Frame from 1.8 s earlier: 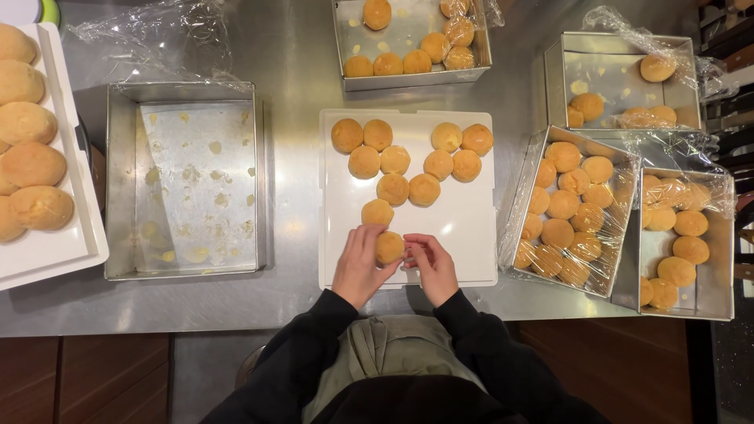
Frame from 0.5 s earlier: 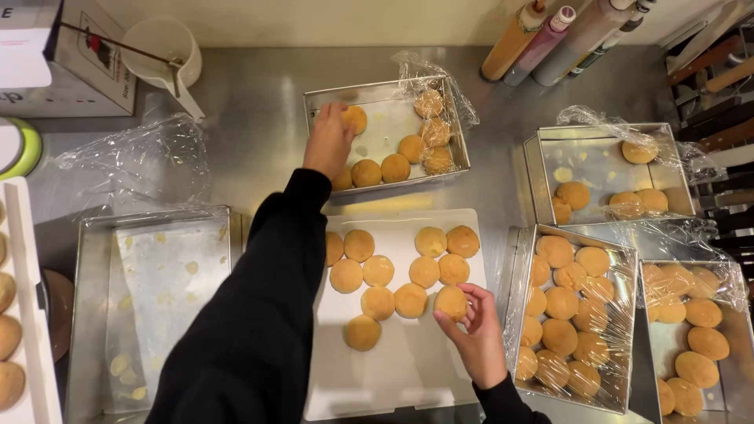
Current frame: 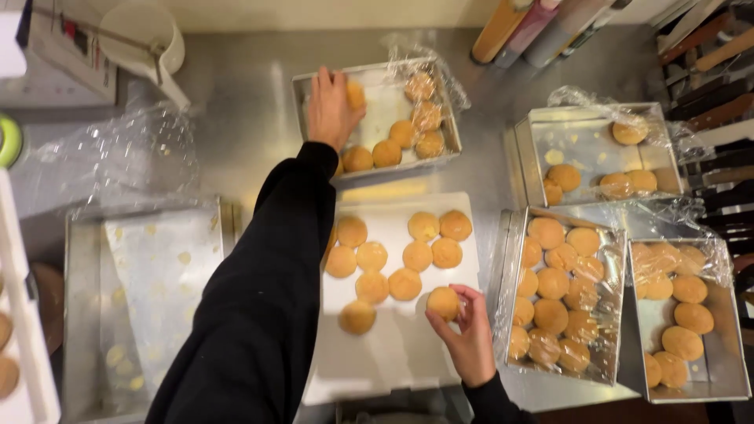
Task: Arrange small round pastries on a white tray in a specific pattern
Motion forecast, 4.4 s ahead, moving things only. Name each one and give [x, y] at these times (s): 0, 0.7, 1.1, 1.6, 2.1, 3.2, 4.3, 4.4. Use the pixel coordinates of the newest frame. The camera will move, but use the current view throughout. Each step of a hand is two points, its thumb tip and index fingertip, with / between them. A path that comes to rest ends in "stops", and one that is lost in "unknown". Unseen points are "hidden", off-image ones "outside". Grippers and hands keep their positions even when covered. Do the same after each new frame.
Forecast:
small round golden pastry: [443, 303] [393, 357] [389, 364] [382, 361] [384, 351] [372, 354] [364, 357] [364, 357]
small round golden pastry: [351, 94] [330, 367] [330, 363] [332, 367] [335, 356] [336, 347] [335, 353] [335, 353]
left hand: [362, 106]/[344, 83] [330, 384]/[340, 339] [350, 360]/[324, 337] [355, 376]/[326, 331] [349, 363]/[333, 322] [347, 361]/[329, 319] [355, 347]/[337, 307] [355, 337]/[344, 304]
right hand: [430, 315]/[453, 290] [380, 367]/[401, 331] [378, 372]/[399, 337] [369, 366]/[389, 331] [371, 355]/[392, 318] [367, 361]/[377, 321] [390, 328]/[385, 312] [386, 322]/[376, 307]

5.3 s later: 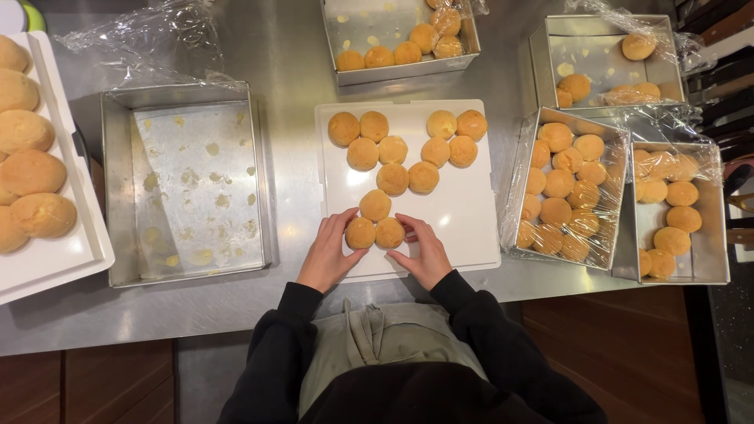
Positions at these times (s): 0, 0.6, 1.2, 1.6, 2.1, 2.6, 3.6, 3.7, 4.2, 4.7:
small round golden pastry: [390, 233] [390, 233] [390, 232] [389, 232] [407, 224] [409, 223] [410, 221] [411, 221] [409, 222] [392, 224]
small round golden pastry: [360, 233] [361, 233] [359, 233] [359, 232] [336, 233] [356, 244] [355, 242] [356, 242] [356, 243] [368, 211]
left hand: [365, 253]/[356, 210] [368, 254]/[357, 210] [368, 251]/[354, 210] [367, 251]/[354, 210] [350, 251]/[325, 213] [371, 263]/[348, 221] [370, 262]/[348, 220] [371, 262]/[349, 220] [370, 261]/[348, 220] [383, 225]/[353, 188]
right hand: [388, 254]/[398, 216] [391, 250]/[402, 214] [381, 249]/[394, 211] [382, 250]/[393, 211] [398, 238]/[421, 203] [398, 238]/[423, 205] [400, 237]/[424, 204] [399, 237]/[424, 204] [399, 237]/[423, 204] [380, 241]/[402, 198]

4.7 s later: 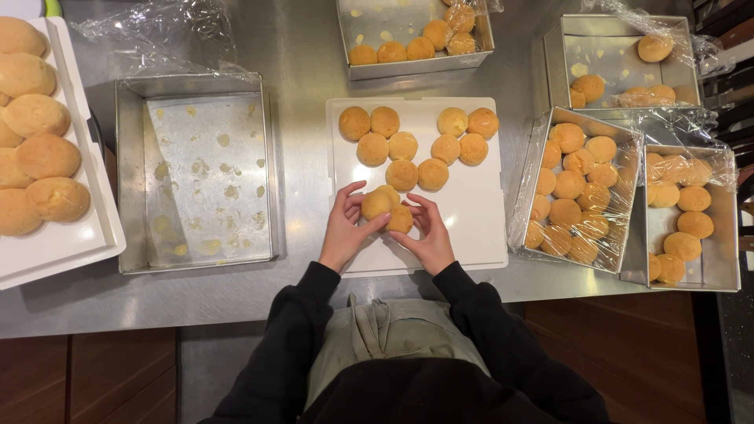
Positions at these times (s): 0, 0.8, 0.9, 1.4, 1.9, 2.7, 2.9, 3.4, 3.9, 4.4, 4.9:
small round golden pastry: [399, 220] [394, 221] [402, 222] [404, 220] [408, 219] [381, 231] stops
small round golden pastry: [376, 206] [364, 206] [371, 208] [354, 205] [365, 207] stops
left hand: [390, 221]/[362, 183] [381, 216]/[351, 187] [386, 218]/[359, 188] [366, 225]/[347, 181] [372, 225]/[359, 187] [374, 249]/[360, 228] [371, 245]/[359, 228] [359, 206]/[350, 196] [357, 226]/[345, 200] [365, 233]/[357, 224] [390, 253]/[370, 233]
right hand: [387, 237]/[410, 194] [383, 240]/[408, 196] [393, 239]/[419, 197] [395, 238]/[421, 199] [399, 236]/[425, 198] [384, 251]/[402, 223] [397, 243]/[408, 225] [414, 209]/[417, 196] [374, 250]/[395, 221] [411, 216]/[429, 214] [392, 216]/[413, 201]

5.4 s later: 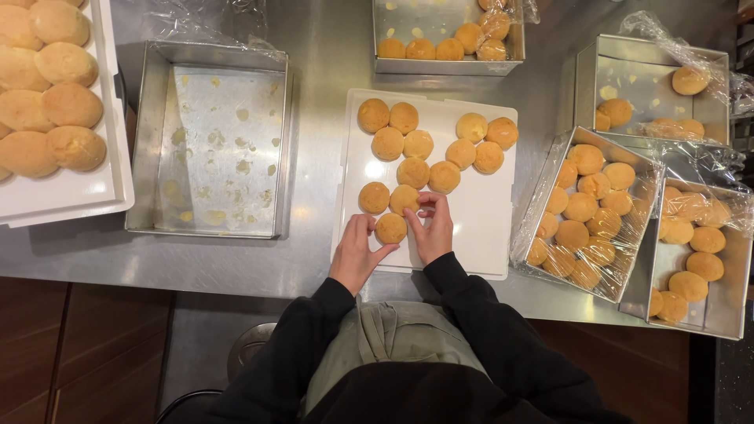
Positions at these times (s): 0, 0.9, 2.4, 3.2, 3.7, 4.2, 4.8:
left hand: [397, 248]/[372, 233] [384, 203]/[370, 180] [377, 214]/[378, 178] [368, 226]/[374, 182] [372, 181]/[371, 156] [369, 180]/[369, 155] [508, 258]/[512, 244]
right hand: [406, 208]/[422, 200] [405, 208]/[427, 200] [383, 237]/[392, 213] [382, 247]/[401, 203] [477, 101]/[482, 86] [584, 200]/[595, 190] [623, 243]/[633, 242]

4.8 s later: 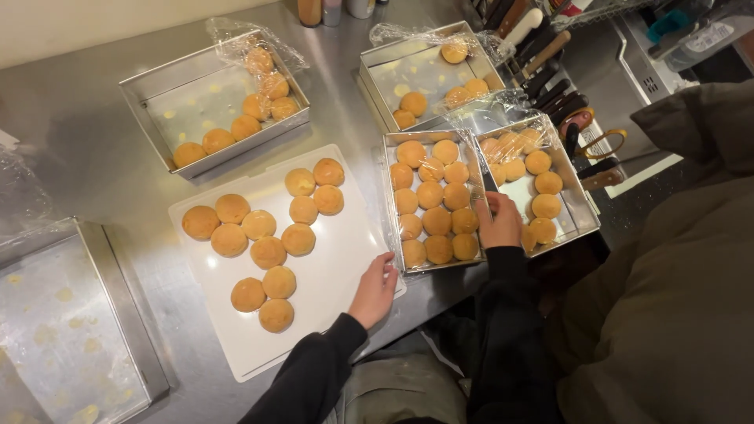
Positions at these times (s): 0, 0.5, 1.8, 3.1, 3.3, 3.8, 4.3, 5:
small round golden pastry: [409, 226] [409, 226] [409, 226] [270, 308] [233, 337] [243, 331] [240, 328] [249, 328]
clear plastic wrap sheet: [436, 210] [437, 212] [451, 201] stops
left hand: [394, 269]/[393, 254] [398, 268]/[393, 276] [299, 196]/[302, 192] [211, 353]/[211, 336] [211, 358]/[213, 335] [260, 344]/[227, 317] [272, 339]/[222, 298] [283, 329]/[237, 289]
right hand: [479, 201]/[486, 194] [521, 232]/[526, 228] [412, 259]/[420, 237] [271, 327]/[273, 286] [244, 349]/[232, 319] [283, 328]/[287, 298] [290, 283]/[293, 268] [326, 277]/[314, 263]

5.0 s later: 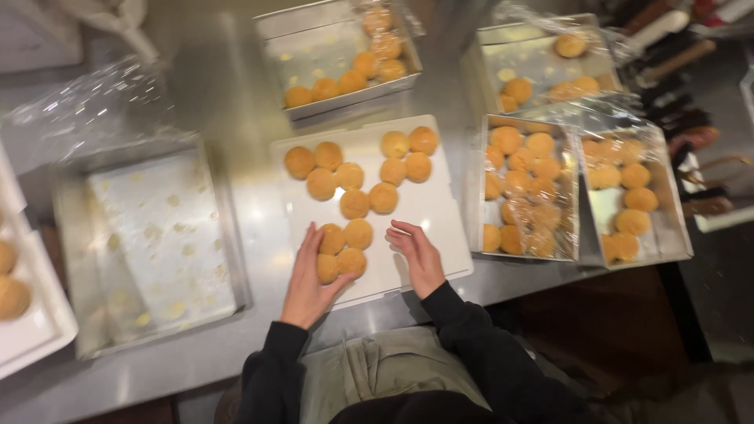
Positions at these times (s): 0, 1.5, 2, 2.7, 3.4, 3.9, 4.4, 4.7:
crumpled clear plastic wrap: [389, 20] [389, 20] [389, 20] [389, 20] [389, 20] outside outside outside
left hand: [358, 276]/[322, 229] [419, 214]/[410, 187] [293, 241]/[272, 228] [225, 237]/[198, 230] [369, 85]/[357, 84] outside [359, 3]/[373, 17] [374, 86]/[394, 64]
right hand: [405, 237]/[395, 222] [662, 146]/[662, 149] [442, 117]/[436, 104] [433, 162]/[437, 149] [454, 166]/[455, 156] [456, 139]/[453, 134] [474, 118]/[470, 114] [502, 136]/[494, 134]

